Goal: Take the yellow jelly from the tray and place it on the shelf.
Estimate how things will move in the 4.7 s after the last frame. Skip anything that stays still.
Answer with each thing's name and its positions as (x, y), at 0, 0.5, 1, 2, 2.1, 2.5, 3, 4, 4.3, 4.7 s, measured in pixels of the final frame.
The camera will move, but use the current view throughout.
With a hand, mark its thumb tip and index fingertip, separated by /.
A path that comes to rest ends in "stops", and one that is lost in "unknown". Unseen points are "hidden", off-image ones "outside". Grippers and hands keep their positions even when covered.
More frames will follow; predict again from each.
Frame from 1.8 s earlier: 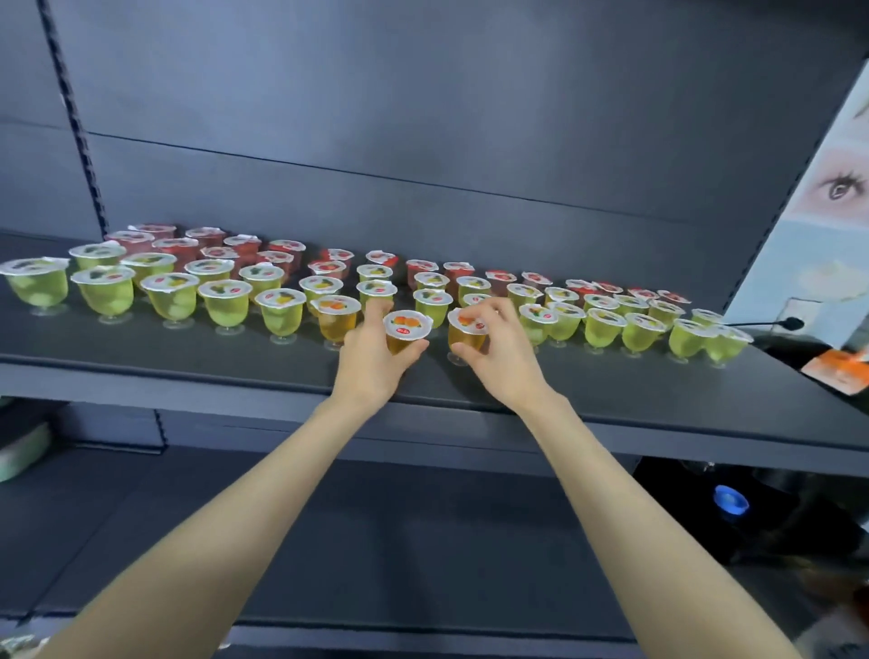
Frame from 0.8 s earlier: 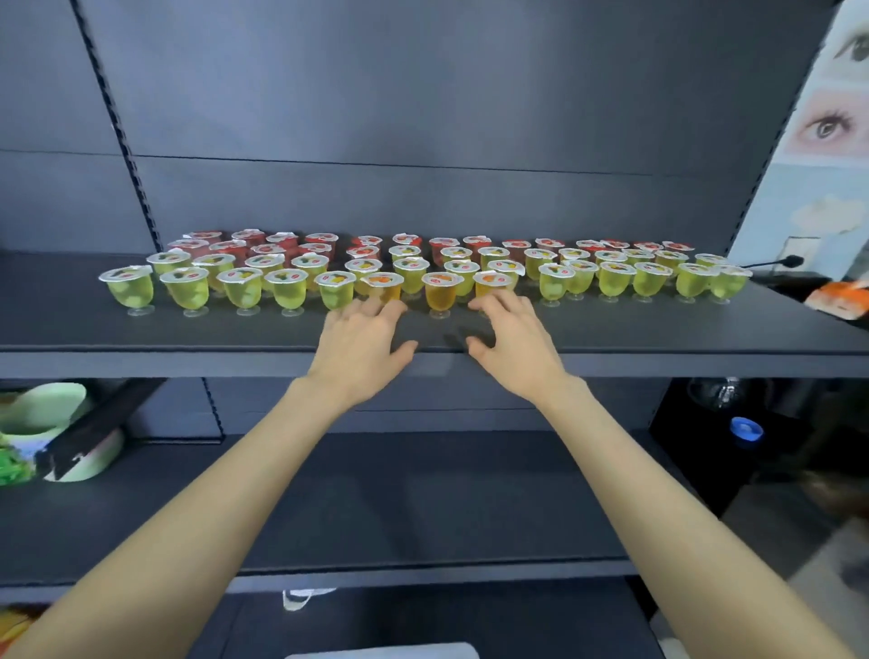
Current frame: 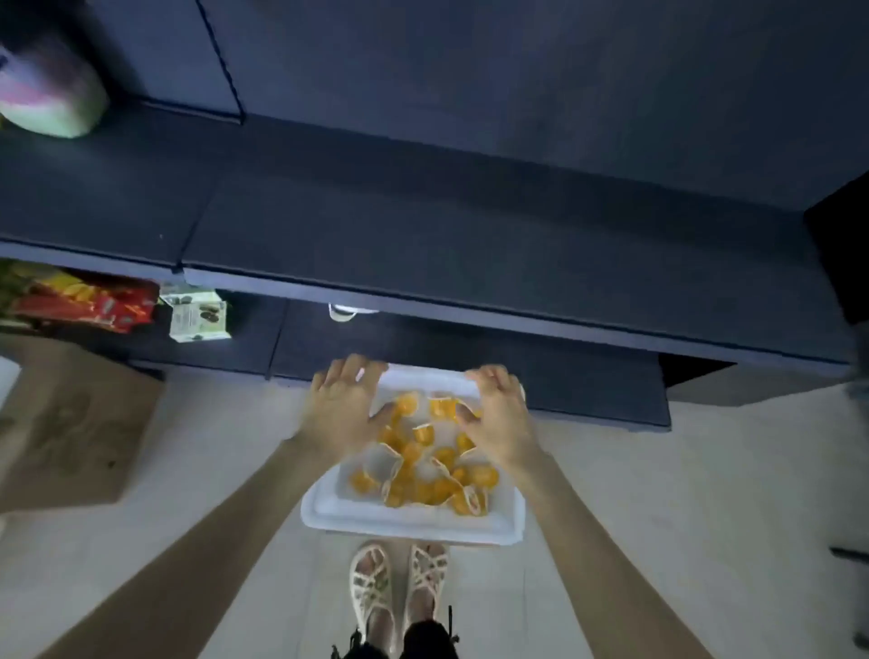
yellow jelly cup: hidden (390, 454) (393, 464) (496, 349) (598, 279) outside outside outside stops
yellow jelly cup: hidden (439, 460) (439, 457) (613, 359) (717, 302) outside outside outside outside outside
left hand: (392, 400)/(383, 363) (401, 453)/(385, 437) (404, 442)/(383, 433) (528, 379)/(536, 347) (640, 311)/(648, 277) outside outside outside unknown
right hand: (459, 398)/(465, 369) (430, 466)/(438, 448) (425, 463)/(433, 444) (597, 365)/(638, 332) (712, 306)/(753, 274) outside outside outside outside (560, 241)/(565, 193)

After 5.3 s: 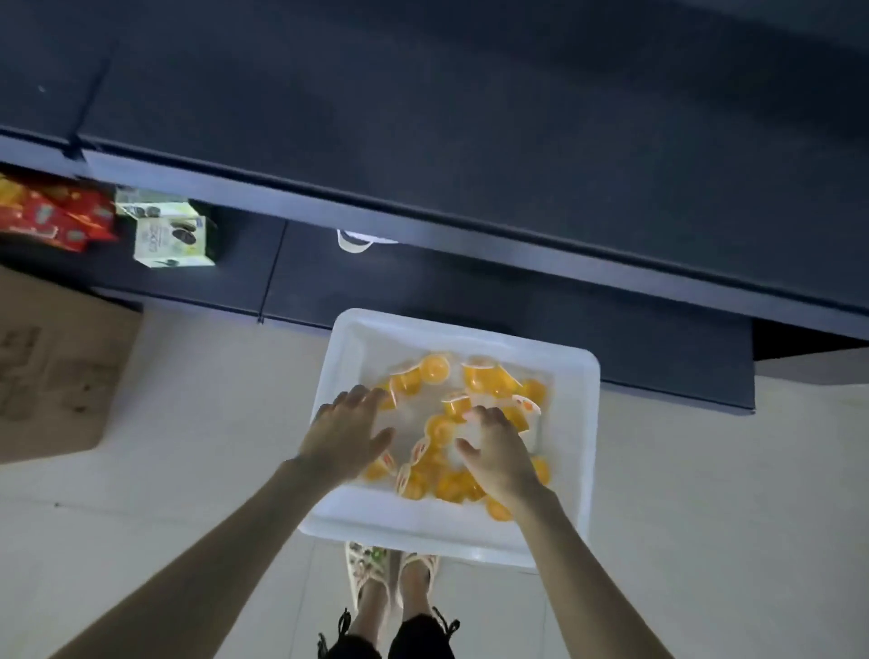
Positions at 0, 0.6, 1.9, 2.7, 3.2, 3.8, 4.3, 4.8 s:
right hand: (457, 433)/(464, 407) (420, 432)/(442, 419) unknown

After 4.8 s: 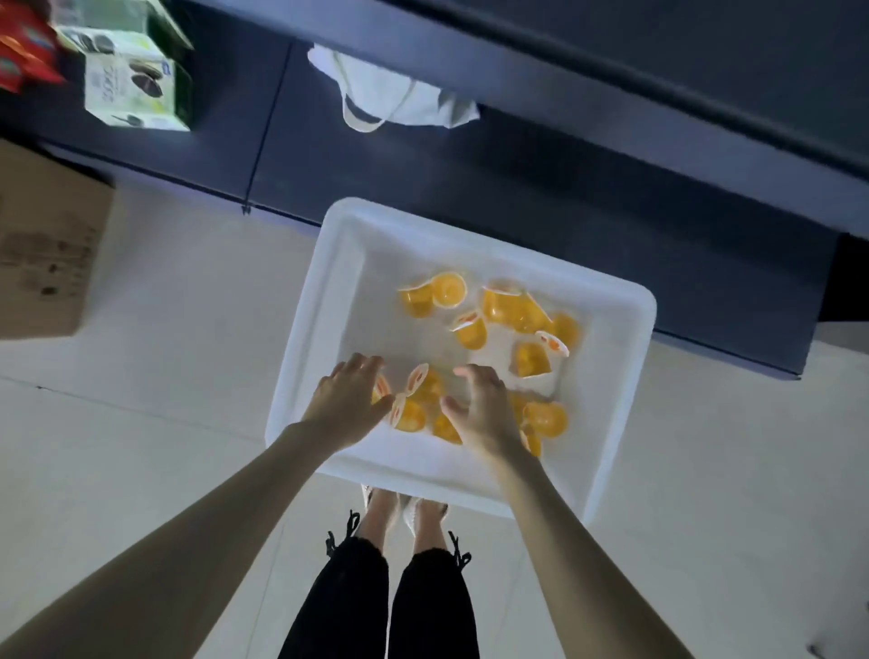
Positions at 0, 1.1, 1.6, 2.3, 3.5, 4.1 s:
yellow jelly cup: (379, 391) (545, 445) hidden hidden hidden hidden
yellow jelly cup: (425, 385) (761, 483) hidden hidden hidden hidden
left hand: (394, 389)/(384, 358) (587, 391)/(547, 376) unknown
right hand: (443, 397)/(456, 371) (800, 444)/(749, 416) unknown

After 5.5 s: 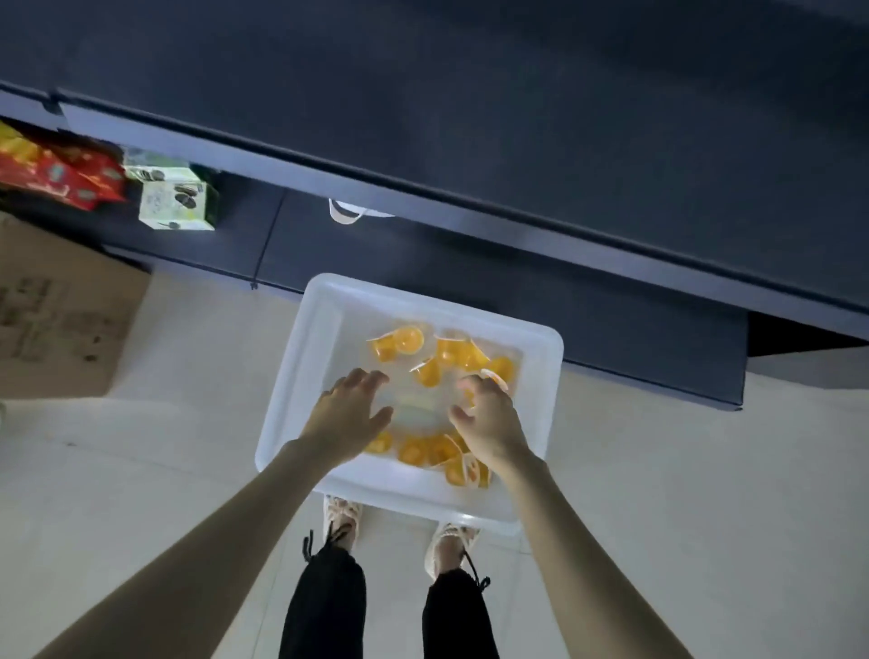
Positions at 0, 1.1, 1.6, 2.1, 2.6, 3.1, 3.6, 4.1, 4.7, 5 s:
yellow jelly cup: (384, 347) (362, 368) (244, 379) hidden hidden hidden hidden hidden hidden hidden
yellow jelly cup: (426, 371) (412, 394) (364, 354) hidden hidden hidden hidden hidden hidden hidden
left hand: (392, 399)/(388, 369) (379, 372)/(361, 361) (254, 387)/(240, 363) unknown
right hand: (453, 402)/(457, 379) (395, 390)/(428, 383) (320, 357)/(373, 328) unknown

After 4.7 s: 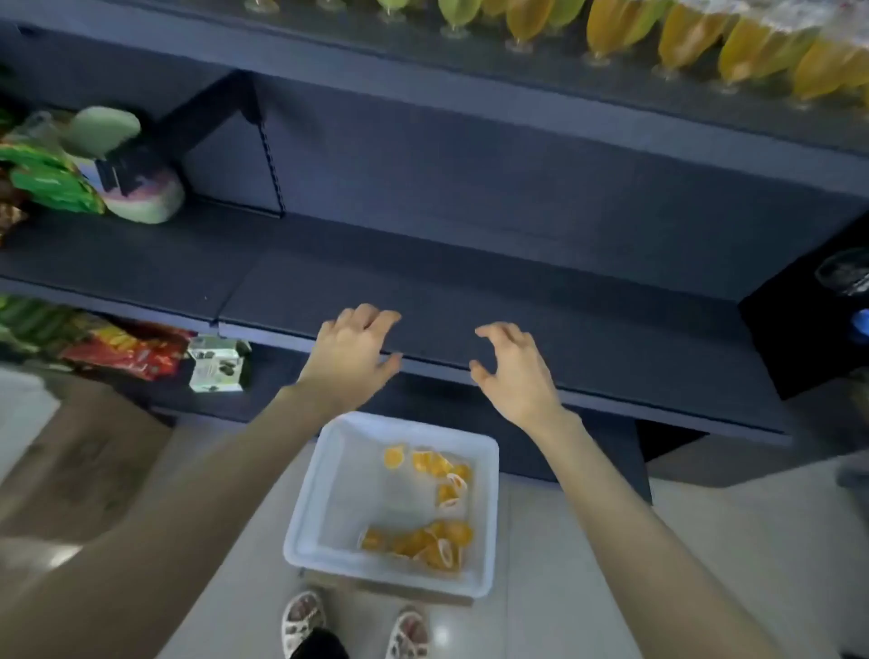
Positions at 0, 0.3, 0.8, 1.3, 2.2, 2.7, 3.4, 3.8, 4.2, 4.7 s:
yellow jelly cup: (371, 539) (371, 539) (371, 539) (375, 534) (375, 522) (373, 466) (305, 33) outside outside outside
yellow jelly cup: hidden hidden hidden (432, 526) (426, 513) (429, 446) (440, 42) outside outside outside
yellow jelly cup: (459, 533) (459, 533) (459, 533) (450, 531) (410, 493) stops
left hand: (397, 354)/(393, 314) (397, 456)/(394, 428) (386, 534)/(372, 512) (389, 531)/(371, 523) (391, 516)/(379, 506) (373, 451)/(379, 455) (345, 69)/(314, 18) outside outside outside
right hand: (475, 357)/(479, 325) (459, 460)/(463, 437) (435, 538)/(446, 518) (424, 533)/(445, 516) (424, 514)/(434, 504) (431, 445)/(428, 440) (424, 62)/(444, 12) outside (378, 3)/outside (390, 13)/outside

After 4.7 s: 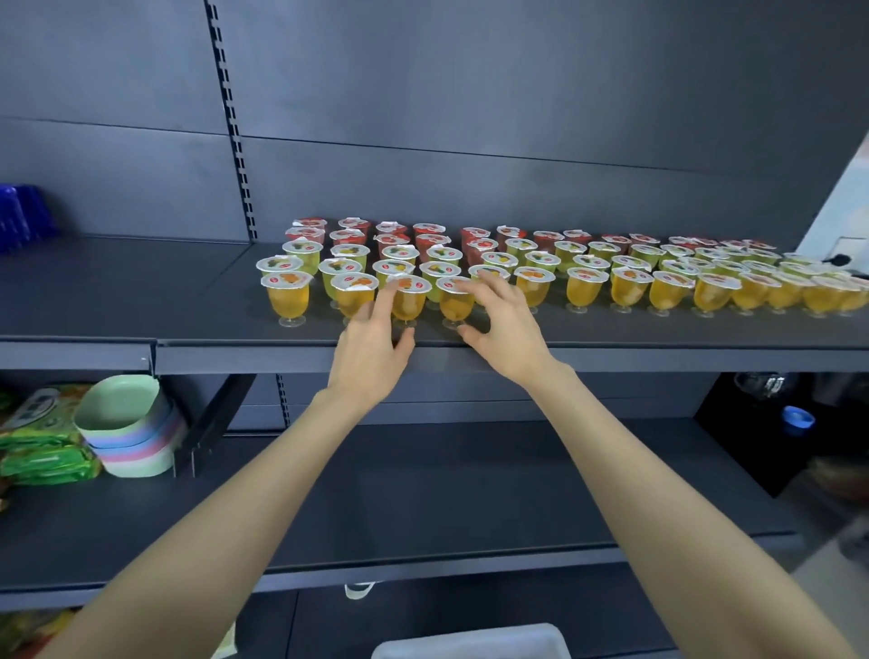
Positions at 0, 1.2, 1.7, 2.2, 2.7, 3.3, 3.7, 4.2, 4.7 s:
yellow jelly cup: outside outside outside outside outside outside (571, 513) (550, 323) (526, 300)
yellow jelly cup: outside outside outside outside outside (586, 634) (627, 478) (617, 325) (573, 300)
left hand: (412, 323)/(396, 273) outside outside outside outside outside (563, 494)/(557, 484) (562, 329)/(535, 303) (533, 307)/(512, 281)
right hand: (461, 321)/(457, 278) outside outside outside outside (568, 629)/(564, 617) (604, 465)/(596, 446) (594, 312)/(587, 299) (556, 305)/(556, 283)

